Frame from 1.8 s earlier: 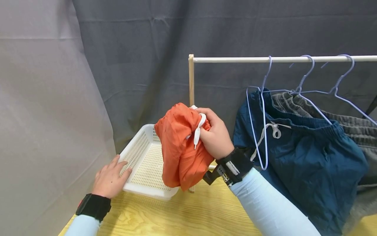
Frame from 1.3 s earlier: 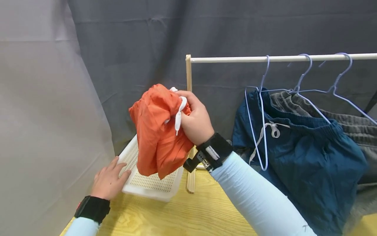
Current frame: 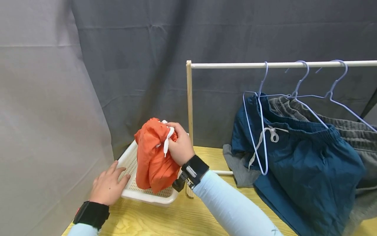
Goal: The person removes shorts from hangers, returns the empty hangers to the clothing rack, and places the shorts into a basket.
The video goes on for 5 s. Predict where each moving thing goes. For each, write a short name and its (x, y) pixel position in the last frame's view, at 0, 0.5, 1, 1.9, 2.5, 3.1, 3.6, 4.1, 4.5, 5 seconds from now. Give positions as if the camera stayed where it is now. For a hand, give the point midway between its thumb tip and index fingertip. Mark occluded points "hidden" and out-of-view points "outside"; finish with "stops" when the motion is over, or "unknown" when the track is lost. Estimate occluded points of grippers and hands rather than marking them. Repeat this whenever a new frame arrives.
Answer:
orange shorts: (156, 156) (156, 163) (152, 173) (149, 178) (164, 180) stops
right hand: (170, 131) (171, 139) (166, 156) (167, 166) (181, 170) (199, 180) (209, 182) (220, 180) (229, 180) (239, 182)

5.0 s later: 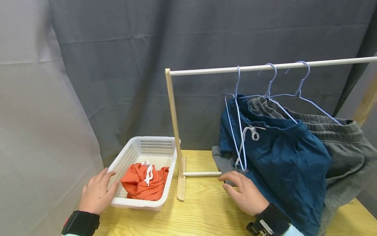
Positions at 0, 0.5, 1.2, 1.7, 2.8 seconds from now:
left hand: (125, 175) (144, 159) (170, 139) (175, 125) (183, 125)
right hand: (224, 181) (230, 185) (236, 188) (239, 190) (251, 186)

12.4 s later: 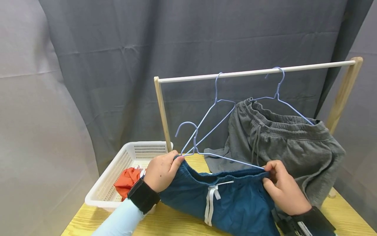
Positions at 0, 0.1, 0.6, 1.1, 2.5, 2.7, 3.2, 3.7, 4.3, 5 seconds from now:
teal blue shorts: (223, 200) (222, 200) (205, 204) (205, 206) (203, 209) stops
light blue wire hanger: (200, 157) (200, 157) (199, 158) (202, 164) (220, 164) (224, 163) (230, 161) (235, 160) (237, 160) (246, 135)
left hand: (187, 159) (186, 159) (186, 159) (188, 162) (186, 166) (186, 167) (185, 167) (185, 166) (182, 164) (185, 172)
right hand: (269, 172) (269, 172) (266, 170) (267, 160) (290, 168) (296, 167) (303, 167) (310, 165) (324, 162) (320, 152)

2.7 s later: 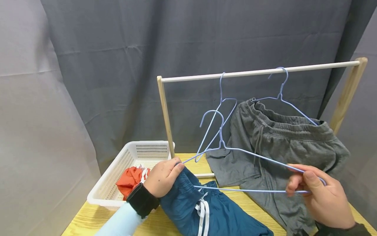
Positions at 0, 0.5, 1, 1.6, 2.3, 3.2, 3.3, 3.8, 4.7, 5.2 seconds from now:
light blue wire hanger: (227, 163) (233, 161) (238, 161) (241, 160) (249, 135) (237, 111) (231, 112) (223, 117) stops
left hand: (189, 166) (188, 167) (188, 166) (184, 164) (187, 172) (184, 172) (183, 172) (180, 172) (174, 174) (165, 177)
right hand: (300, 168) (307, 167) (314, 166) (328, 162) (325, 153) (292, 133) (283, 130) (263, 132) (264, 146) (269, 151)

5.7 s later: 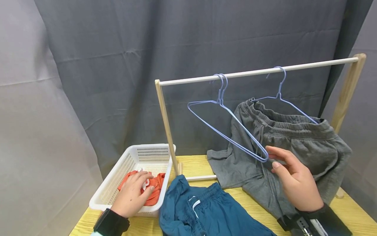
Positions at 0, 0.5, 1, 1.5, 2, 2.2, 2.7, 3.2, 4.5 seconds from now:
teal blue shorts: (206, 212) (206, 212) (206, 212) (206, 212) (206, 212) (206, 212) (206, 212) (197, 212) (196, 213)
left hand: (161, 180) (150, 179) (131, 184) (125, 184) stops
right hand: (273, 153) (277, 156) (273, 162) (262, 168) (234, 180) (227, 185) (212, 196) (207, 202) (201, 205)

